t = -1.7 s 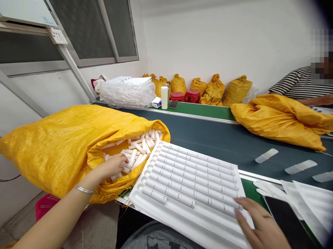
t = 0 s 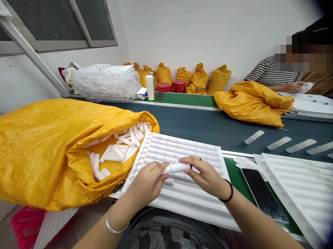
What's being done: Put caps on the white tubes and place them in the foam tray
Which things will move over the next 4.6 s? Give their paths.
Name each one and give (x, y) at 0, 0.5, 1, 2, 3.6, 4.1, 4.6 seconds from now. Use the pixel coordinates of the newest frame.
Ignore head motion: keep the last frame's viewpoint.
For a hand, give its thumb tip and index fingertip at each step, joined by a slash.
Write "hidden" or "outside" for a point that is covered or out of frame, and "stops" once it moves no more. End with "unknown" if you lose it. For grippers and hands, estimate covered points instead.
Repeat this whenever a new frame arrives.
white printed cap: (181, 167) (179, 176) (223, 138) (244, 142) stops
white plastic tube: (166, 169) (167, 182) (228, 132) (252, 136) stops
white printed cap: (169, 181) (169, 181) (169, 181) (171, 161) (211, 138) (221, 139) (221, 139)
white plastic tube: hidden hidden (116, 150) (147, 163) (215, 132) (228, 133) (228, 133)
white printed cap: (153, 187) (153, 187) (153, 187) (153, 187) (153, 187) (152, 186) (170, 158)
white plastic tube: hidden hidden hidden hidden (129, 153) (138, 150) hidden
left hand: (166, 175)/(171, 164) (166, 187)/(170, 166) (118, 156)/(123, 151) (151, 165)/(149, 159) (132, 156)/(129, 153) (139, 152)/(138, 147) (154, 166)/(160, 155)
right hand: (186, 169)/(179, 161) (185, 173)/(181, 169) (222, 141)/(227, 143) (182, 164)/(170, 155) (206, 129)/(213, 139) (157, 189)/(156, 184) (176, 163)/(169, 155)

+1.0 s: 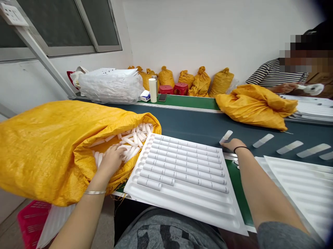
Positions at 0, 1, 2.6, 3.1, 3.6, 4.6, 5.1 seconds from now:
white printed cap: (224, 140) (240, 141) stops
white plastic tube: (228, 134) (246, 135) stops
white printed cap: (167, 180) (171, 158) (210, 138) (218, 138) stops
white plastic tube: (121, 149) (150, 156) (214, 132) (224, 132) stops
white printed cap: (154, 185) (154, 185) (154, 185) (154, 184) (171, 155) (178, 155) (193, 139)
white plastic tube: hidden hidden (132, 151) (141, 147) (154, 144) (163, 149) (188, 135)
left hand: (121, 155)/(126, 151) (153, 164)/(151, 158) (134, 156)/(131, 153) (141, 151)/(141, 147) (156, 165)/(162, 154) (157, 165)/(163, 155) (135, 153)/(137, 147)
right hand: (223, 142)/(228, 145) (182, 163)/(171, 154) (207, 130)/(214, 141) (158, 188)/(158, 183) (177, 162)/(170, 154) (184, 158)/(178, 157) (192, 144)/(192, 141)

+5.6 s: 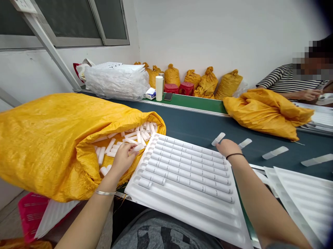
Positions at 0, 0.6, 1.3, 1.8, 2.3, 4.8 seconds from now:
white printed cap: (145, 183) (143, 181) (145, 169) (148, 157) (167, 157) (213, 138)
white plastic tube: (137, 148) (143, 152) (130, 154) (129, 161) (142, 163) (217, 132)
left hand: (138, 151)/(136, 146) (146, 157)/(144, 149) (135, 157)/(133, 147) (133, 165)/(137, 154) (144, 168)/(150, 156) (119, 155)/(121, 153)
right hand: (214, 142)/(213, 146) (150, 181)/(151, 177) (133, 179)/(134, 178) (155, 158)/(146, 151) (174, 161)/(168, 153) (211, 138)/(213, 139)

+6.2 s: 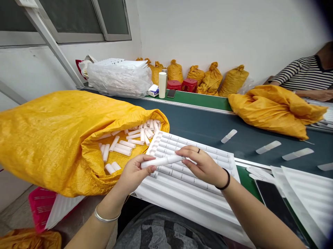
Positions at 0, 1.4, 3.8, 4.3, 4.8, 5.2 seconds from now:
white printed cap: (175, 158) (257, 145) stops
white plastic tube: (154, 163) (266, 139) stops
white printed cap: (153, 174) (153, 174) (216, 132) (226, 137) stops
white plastic tube: hidden (132, 147) (221, 126) (232, 130) stops
white printed cap: (230, 191) (230, 191) hidden hidden (247, 195) (235, 186)
white plastic tube: hidden hidden hidden hidden (175, 159) (218, 181)
left hand: (157, 167)/(156, 160) (140, 149)/(139, 142) unknown
right hand: (184, 162)/(175, 154) (165, 165)/(166, 166) (200, 138)/(208, 133) (214, 191)/(217, 188) (244, 196)/(236, 190) (219, 183)/(217, 173)

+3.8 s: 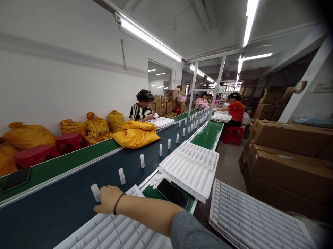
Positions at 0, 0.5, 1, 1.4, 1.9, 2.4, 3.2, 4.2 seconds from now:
white printed cap: hidden hidden (146, 233) outside outside outside (87, 216) (94, 206)
white plastic tube: hidden hidden outside outside hidden hidden (77, 226) (95, 194)
right hand: (91, 215)/(102, 195) outside/(143, 243) (155, 223)/(150, 226) outside outside outside (88, 223)/(87, 222) outside

